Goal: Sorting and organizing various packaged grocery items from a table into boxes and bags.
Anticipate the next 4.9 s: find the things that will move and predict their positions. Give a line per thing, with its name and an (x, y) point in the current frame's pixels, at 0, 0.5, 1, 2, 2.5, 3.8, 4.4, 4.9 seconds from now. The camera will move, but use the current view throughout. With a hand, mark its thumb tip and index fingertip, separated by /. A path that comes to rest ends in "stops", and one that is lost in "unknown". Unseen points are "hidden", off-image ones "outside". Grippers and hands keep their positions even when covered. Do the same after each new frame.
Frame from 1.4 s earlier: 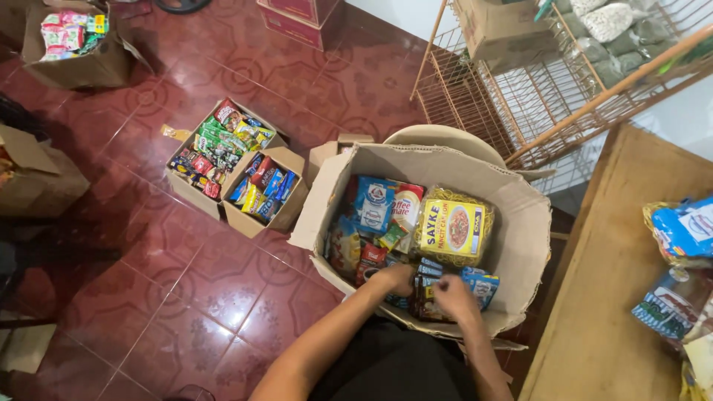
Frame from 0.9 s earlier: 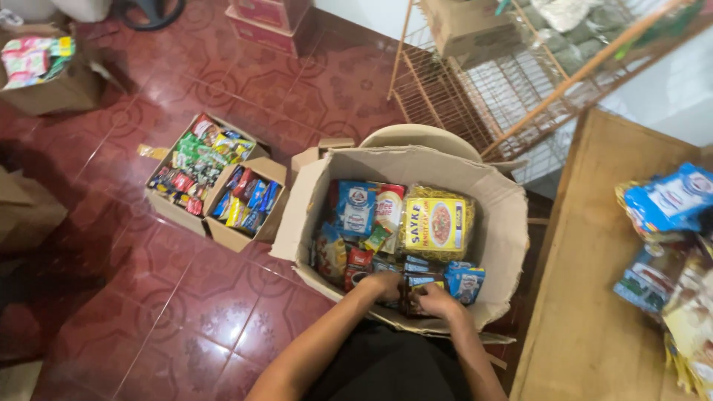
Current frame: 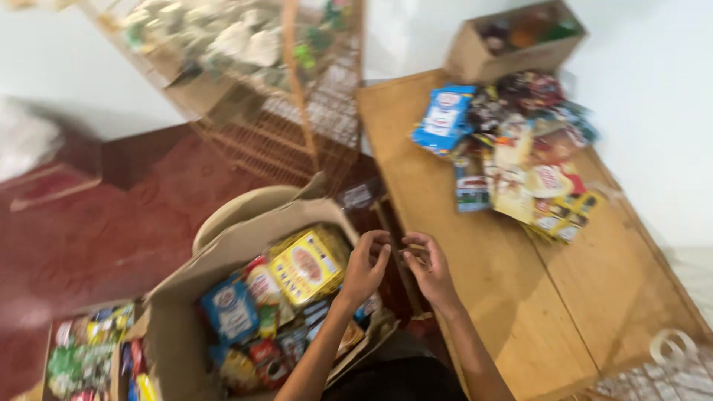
red and cream Coffee-mate pouch: (510, 187) (510, 187) (513, 202) (543, 203) (534, 224) (373, 205) (251, 251) (239, 289)
left hand: (388, 246)/(386, 235) (490, 234)/(492, 220) (492, 217)/(489, 200) (528, 213)/(530, 177) (552, 221)/(543, 207) (371, 235)/(355, 215) (242, 280)/(229, 268) (236, 331)/(222, 304)
right hand: (407, 254)/(409, 235) (524, 247)/(532, 233) (523, 221)/(540, 203) (574, 216)/(573, 220) (583, 232)/(576, 218) (384, 218)/(377, 205) (260, 277)/(260, 273) (246, 312)/(248, 309)

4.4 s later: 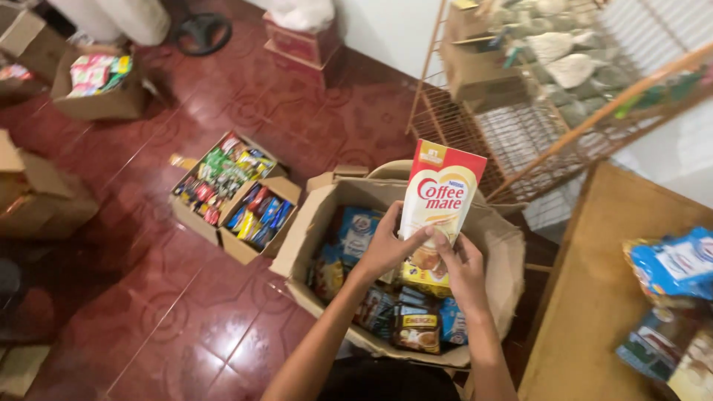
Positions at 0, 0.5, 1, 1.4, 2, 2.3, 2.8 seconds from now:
red and cream Coffee-mate pouch: (437, 212) (385, 226) (379, 242) (369, 240) (359, 227) stops
left hand: (431, 233)/(420, 213) (381, 260)/(376, 228) (375, 261)/(371, 251) (364, 262)/(349, 252) (353, 250)/(349, 239) (349, 260)/(351, 247) (344, 259)/(347, 240)
right hand: (439, 240)/(432, 235) (391, 251)/(387, 248) (381, 269)/(381, 261) (367, 269)/(367, 263) (358, 253)/(363, 242) (359, 257)/(367, 244) (358, 266)/(359, 242)

